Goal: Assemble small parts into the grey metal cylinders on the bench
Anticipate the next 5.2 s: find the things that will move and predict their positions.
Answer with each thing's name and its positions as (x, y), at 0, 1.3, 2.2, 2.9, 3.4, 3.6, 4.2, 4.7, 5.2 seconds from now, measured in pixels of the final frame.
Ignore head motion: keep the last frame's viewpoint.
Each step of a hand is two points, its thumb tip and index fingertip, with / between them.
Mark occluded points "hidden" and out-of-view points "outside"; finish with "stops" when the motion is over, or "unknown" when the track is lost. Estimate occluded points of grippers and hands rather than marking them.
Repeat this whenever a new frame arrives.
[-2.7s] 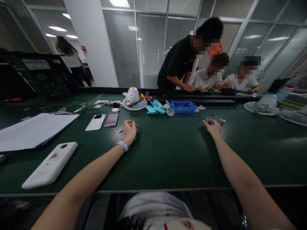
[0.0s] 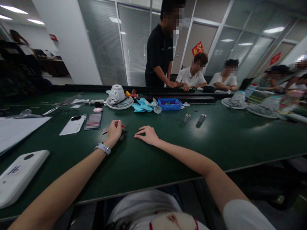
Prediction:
grey metal cylinder: (187, 118) (187, 118) (188, 118) (147, 132) (144, 130) (144, 130) (188, 117) (186, 118) (186, 118)
small dark part: (135, 137) (187, 114) hidden (145, 128) (142, 123) (136, 133) (134, 133) (134, 133) (162, 117)
left hand: (121, 120)/(121, 122) (122, 121)/(121, 123) (118, 121)/(120, 121) (142, 128)/(145, 125) (140, 124)/(139, 121) (136, 131)/(134, 124) (120, 121)/(121, 122) stops
right hand: (134, 138)/(134, 136) (188, 114)/(188, 114) (184, 118)/(188, 117) (142, 135)/(142, 130) (140, 136)/(141, 129) (140, 137)/(141, 129) (184, 117)/(188, 116) (141, 131)/(142, 126) (163, 117)/(163, 117)

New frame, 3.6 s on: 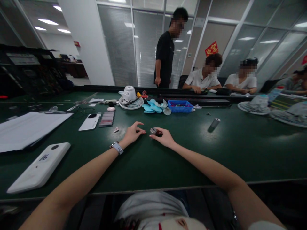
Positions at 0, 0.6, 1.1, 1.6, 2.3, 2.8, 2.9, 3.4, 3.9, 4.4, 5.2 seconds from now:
grey metal cylinder: (154, 131) (200, 120) (198, 122) (198, 122) (198, 122) (201, 121) (200, 120) (200, 120) (201, 120) (160, 127) (158, 129)
small dark part: (145, 133) (144, 133) (144, 133) (172, 119) (199, 117) hidden hidden hidden hidden hidden (153, 118)
left hand: (146, 131)/(144, 125) (131, 121)/(131, 121) (129, 120)/(129, 121) (131, 121)/(130, 121) (132, 121)/(131, 122) (132, 121)/(131, 122) (132, 122)/(130, 122) (130, 122)/(130, 121) (132, 122)/(132, 122) (140, 123)/(141, 122) (153, 120)/(149, 118)
right hand: (150, 137)/(150, 130) (195, 120)/(199, 119) (151, 132)/(152, 126) (173, 119)/(173, 119) (201, 116)/(201, 117) (195, 121)/(200, 120) (196, 121)/(200, 120) (196, 121)/(200, 120) (196, 120)/(200, 119) (157, 131)/(157, 125) (154, 134)/(155, 128)

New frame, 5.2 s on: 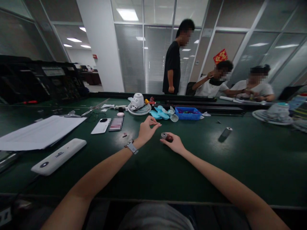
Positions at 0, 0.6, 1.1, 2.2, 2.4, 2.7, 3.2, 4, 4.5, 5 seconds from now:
grey metal cylinder: (166, 136) (193, 125) hidden (209, 130) (209, 130) (209, 130) (212, 128) (164, 139) (162, 138) (166, 136)
small dark part: (161, 125) (151, 138) (151, 138) (208, 125) (209, 124) (210, 124) (195, 128) (163, 135) (156, 131) (151, 139)
left hand: (161, 126)/(156, 124) (147, 129)/(145, 129) (136, 125)/(136, 127) (152, 138)/(149, 142) (152, 139)/(149, 142) (152, 139)/(149, 142) (152, 136)/(148, 141) (161, 136)/(163, 134) (156, 132)/(150, 128) (151, 138)/(150, 134)
right hand: (161, 140)/(162, 134) (188, 127)/(190, 124) (197, 126)/(206, 120) (209, 125)/(210, 125) (211, 125)/(212, 124) (211, 124)/(212, 125) (206, 128)/(212, 127) (159, 143)/(159, 139) (158, 143)/(158, 137) (163, 140)/(163, 134)

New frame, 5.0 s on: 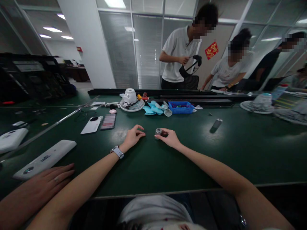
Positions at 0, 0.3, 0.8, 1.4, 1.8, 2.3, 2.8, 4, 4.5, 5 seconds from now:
grey metal cylinder: (160, 132) (201, 120) (204, 124) (204, 124) (204, 124) (204, 124) (207, 122) (159, 136) (156, 136) (199, 121)
small dark part: (145, 135) (145, 135) (145, 135) (165, 125) (204, 118) (204, 117) hidden (158, 134) (148, 134) (146, 137)
left hand: (145, 134)/(143, 130) (142, 129)/(141, 127) (137, 124)/(136, 126) (136, 124)/(136, 126) (136, 124)/(135, 126) (137, 124)/(136, 127) (132, 122)/(134, 128) (157, 134)/(158, 132) (148, 132)/(144, 129) (143, 127)/(143, 127)
right hand: (157, 135)/(157, 129) (195, 120)/(197, 120) (177, 124)/(181, 117) (167, 125)/(166, 124) (205, 118)/(207, 118) (205, 118)/(206, 119) (201, 122)/(206, 120) (153, 142)/(153, 135) (152, 142)/(153, 134) (193, 122)/(196, 119)

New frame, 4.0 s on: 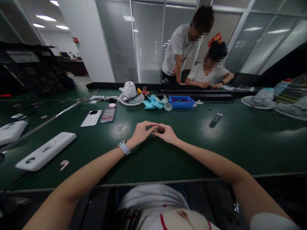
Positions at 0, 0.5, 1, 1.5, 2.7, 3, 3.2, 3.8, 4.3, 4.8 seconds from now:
grey metal cylinder: (159, 129) (156, 129) (199, 114) hidden (207, 118) (207, 118) (212, 116) (211, 117) (209, 117) (160, 126)
small dark part: (158, 127) (148, 127) (145, 130) (145, 130) (209, 112) (209, 113) hidden hidden hidden (159, 124)
left hand: (157, 127)/(158, 125) (148, 125)/(143, 122) (142, 120)/(142, 120) (133, 116)/(135, 119) (135, 116)/(136, 121) (136, 116)/(137, 121) (136, 116)/(137, 121) (134, 116)/(137, 122) (135, 116)/(138, 121) (158, 125)/(161, 122)
right hand: (152, 134)/(153, 128) (152, 135)/(152, 127) (193, 116)/(196, 113) (187, 114)/(194, 108) (210, 113)/(211, 113) (210, 113)/(211, 114) (206, 114)/(210, 113) (204, 117)/(209, 114) (202, 116)/(206, 115) (155, 130)/(155, 124)

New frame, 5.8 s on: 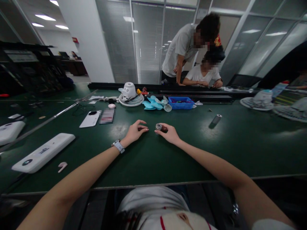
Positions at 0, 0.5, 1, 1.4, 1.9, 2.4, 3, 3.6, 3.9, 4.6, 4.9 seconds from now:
grey metal cylinder: (160, 127) (211, 118) (207, 120) (207, 120) (207, 120) (211, 119) (210, 119) (206, 116) (160, 128) (155, 133) (166, 124)
small dark part: (148, 130) (147, 131) (147, 131) (171, 118) (209, 113) hidden hidden hidden (158, 125) (149, 135) (148, 135)
left hand: (148, 129)/(146, 124) (139, 121)/(138, 121) (137, 120)/(136, 120) (138, 121)/(137, 121) (139, 121)/(137, 121) (138, 122)/(135, 120) (137, 122)/(135, 120) (139, 120)/(136, 116) (153, 126)/(154, 121) (149, 134)/(149, 126) (145, 129)/(146, 123)
right hand: (157, 130)/(157, 124) (206, 118)/(210, 117) (150, 132)/(151, 126) (173, 118)/(173, 117) (210, 114)/(212, 114) (204, 119)/(209, 114) (205, 120)/(210, 116) (199, 116)/(203, 114) (157, 132)/(157, 125) (151, 139)/(151, 131) (165, 127)/(165, 121)

